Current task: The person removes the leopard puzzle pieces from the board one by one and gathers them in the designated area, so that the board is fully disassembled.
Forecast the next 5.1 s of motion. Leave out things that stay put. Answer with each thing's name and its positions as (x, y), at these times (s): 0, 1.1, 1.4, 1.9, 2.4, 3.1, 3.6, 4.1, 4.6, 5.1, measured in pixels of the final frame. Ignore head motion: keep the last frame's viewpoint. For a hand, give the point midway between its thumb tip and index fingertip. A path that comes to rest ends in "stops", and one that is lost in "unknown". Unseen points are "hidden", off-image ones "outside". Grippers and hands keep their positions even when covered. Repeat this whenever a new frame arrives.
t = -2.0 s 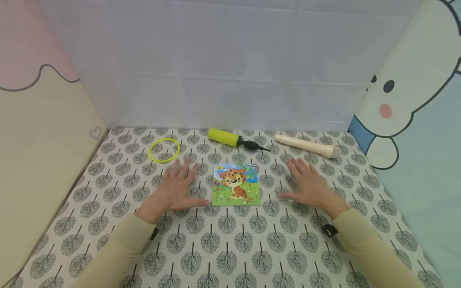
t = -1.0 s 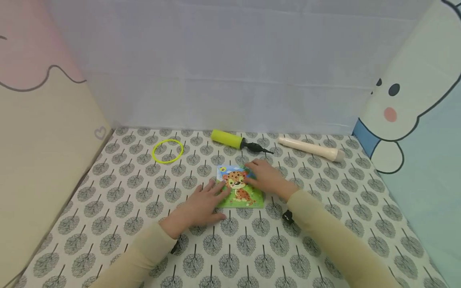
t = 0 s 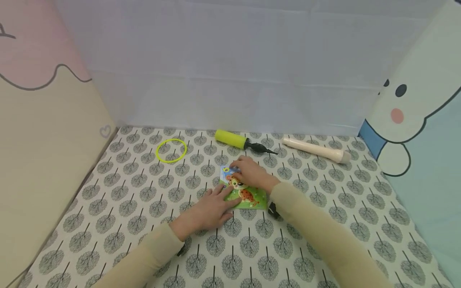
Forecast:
puzzle piece with yellow bee and leopard ear: (228, 172) (228, 173) (228, 173) (228, 173) (228, 172) (252, 166) (269, 168) (271, 170) stops
right hand: (230, 171) (225, 173) (225, 172) (225, 170) (226, 168) (253, 160) (269, 162) (270, 165) (269, 166) (266, 164)

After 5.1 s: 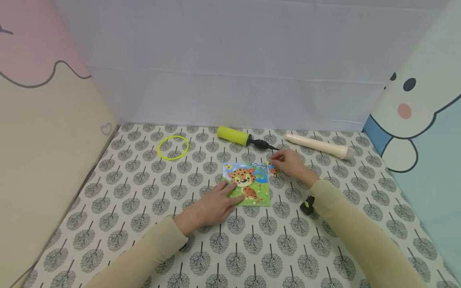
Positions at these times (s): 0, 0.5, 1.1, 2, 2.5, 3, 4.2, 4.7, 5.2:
puzzle piece with leopard forehead: hidden (245, 171) (243, 170) (244, 170) (245, 170) (248, 169) (291, 167) stops
right hand: (268, 161) (249, 165) (238, 169) (238, 166) (240, 165) (245, 161) (289, 160) stops

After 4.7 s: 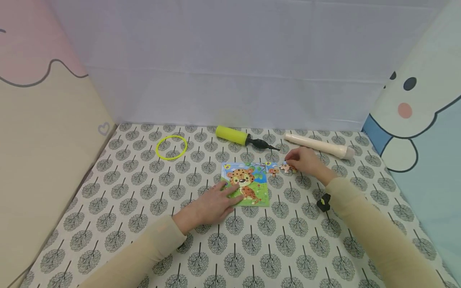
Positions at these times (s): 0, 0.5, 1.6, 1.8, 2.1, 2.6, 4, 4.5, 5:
right hand: (285, 161) (284, 162) (251, 168) (250, 168) (250, 168) (249, 168) (248, 167) (251, 164) (257, 161)

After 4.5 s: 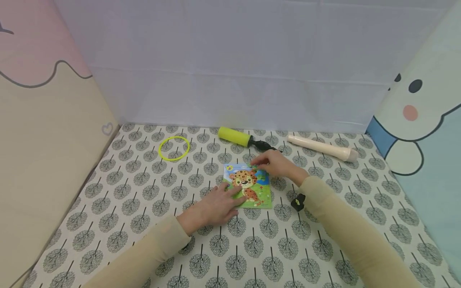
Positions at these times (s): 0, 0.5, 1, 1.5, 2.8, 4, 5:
puzzle piece with sky and branch: (261, 172) (265, 171) (288, 168) (307, 170) stops
right hand: (253, 166) (260, 163) (282, 159) (300, 160) (303, 165) (242, 172) (229, 183)

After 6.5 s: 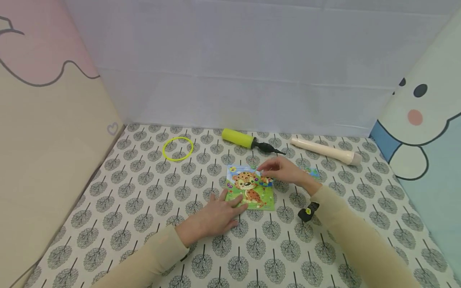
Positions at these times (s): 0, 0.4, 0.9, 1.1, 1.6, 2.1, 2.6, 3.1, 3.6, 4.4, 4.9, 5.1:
puzzle piece with leopard cheek and grass: (266, 182) (279, 184) stops
puzzle piece with leopard face: (250, 186) (250, 186) (250, 186) (250, 186) (250, 186) (250, 186) (250, 186) (249, 186) (249, 185) (248, 183) (261, 180) (273, 182)
right hand: (258, 173) (274, 178) (275, 181) (276, 182) (276, 181) (266, 178) (251, 179) (245, 180) (245, 179) (247, 176) (262, 172) (272, 172)

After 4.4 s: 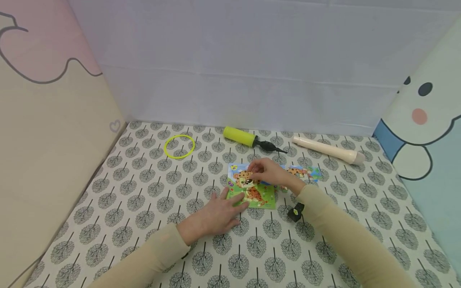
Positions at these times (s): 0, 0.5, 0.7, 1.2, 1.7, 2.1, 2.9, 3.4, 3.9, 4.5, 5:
puzzle piece with leopard face: (249, 182) (262, 179) (274, 181) (293, 182) (297, 185) (296, 186) (297, 190) hidden hidden hidden hidden
right hand: (248, 175) (263, 171) (273, 171) (291, 173) (297, 178) (298, 180) (279, 180) (258, 183) (256, 186) (255, 184) (256, 180)

